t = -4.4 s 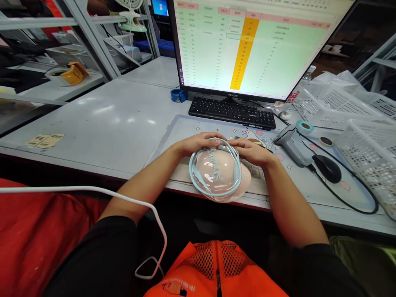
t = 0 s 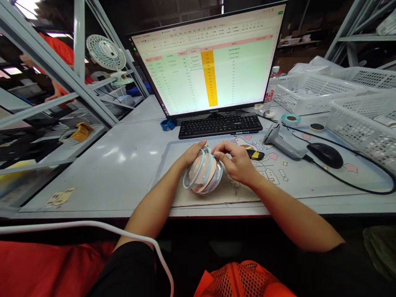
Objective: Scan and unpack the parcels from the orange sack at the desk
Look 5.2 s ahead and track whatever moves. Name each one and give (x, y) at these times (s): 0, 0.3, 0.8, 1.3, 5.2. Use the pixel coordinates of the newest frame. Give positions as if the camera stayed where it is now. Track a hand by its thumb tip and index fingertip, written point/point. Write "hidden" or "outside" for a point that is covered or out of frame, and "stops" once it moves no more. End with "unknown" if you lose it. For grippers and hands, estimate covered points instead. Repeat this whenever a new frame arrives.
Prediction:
clear round beauty pouch: (203, 172) (210, 163) (213, 153) (209, 174) (202, 163)
right hand: (216, 151)/(216, 155) (221, 143)/(223, 149) (222, 144)/(223, 149) (219, 144)/(221, 148) (206, 165)/(201, 167)

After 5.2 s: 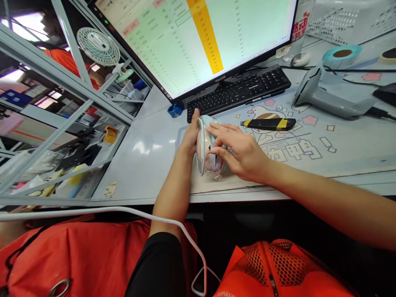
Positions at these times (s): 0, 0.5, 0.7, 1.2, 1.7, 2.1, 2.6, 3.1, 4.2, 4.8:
clear round beauty pouch: (209, 148) (227, 148) (238, 131) (228, 150) (231, 161) (231, 161) (231, 161) (233, 173) (232, 173) (230, 172)
black marker pen: hidden hidden hidden (260, 100) (255, 100) (250, 96) (299, 59) (260, 131) (262, 137) (263, 137)
right hand: (214, 150)/(210, 154) (226, 118)/(234, 130) (248, 94)/(253, 111) (266, 102)/(267, 101) (265, 99)/(263, 97) (246, 96)/(248, 96) (263, 81)/(274, 81) (233, 140)/(239, 142) (234, 145)/(237, 146) (234, 146)/(237, 147)

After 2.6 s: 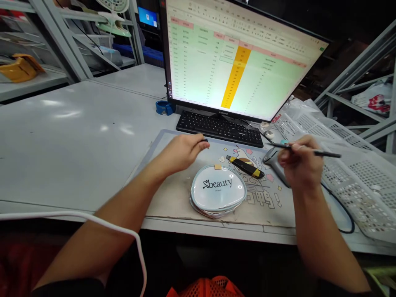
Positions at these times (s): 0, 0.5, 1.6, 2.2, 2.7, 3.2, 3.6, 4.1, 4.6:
clear round beauty pouch: (218, 191) (218, 204) stops
black marker pen: (304, 150) (253, 175) (247, 178) (247, 178) (250, 179) (249, 181) (260, 171) (254, 173) (249, 173)
left hand: (213, 148)/(205, 156) (216, 183)/(213, 176) (216, 182)/(213, 176) (216, 182)/(213, 177) (216, 181)/(213, 177) (216, 182)/(213, 178) (225, 171)/(215, 172) (227, 172)/(222, 174) (228, 175)/(228, 174)
right hand: (279, 148)/(284, 151) (231, 174)/(236, 177) (227, 177)/(230, 179) (227, 178)/(230, 181) (230, 176)/(233, 180) (229, 180)/(233, 183) (238, 168)/(238, 164) (260, 160)/(241, 171) (253, 162)/(234, 164)

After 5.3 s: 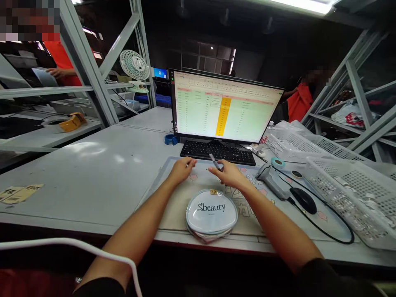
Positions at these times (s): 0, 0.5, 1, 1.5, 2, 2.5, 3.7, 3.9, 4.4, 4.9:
black marker pen: (214, 162) (206, 174) stops
left hand: (196, 158)/(194, 164) (195, 154)/(194, 150) (199, 152)/(195, 148) (200, 152)/(195, 148) stops
right hand: (209, 166)/(215, 164) (298, 189)/(300, 181) (297, 198)/(296, 190) stops

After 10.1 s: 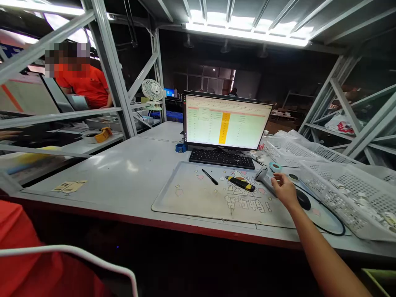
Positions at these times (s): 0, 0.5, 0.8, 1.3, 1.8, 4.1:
black plastic parcel: hidden hidden hidden (156, 202) (154, 206) (206, 199)
grey barcode scanner: (265, 178) (265, 178) (265, 178) (265, 178) (265, 178) (242, 164)
right hand: (271, 177)/(273, 176) (262, 173)/(264, 170) (262, 178)/(262, 175) (254, 182)/(253, 180) (212, 176)/(210, 171) (247, 169)/(254, 168)

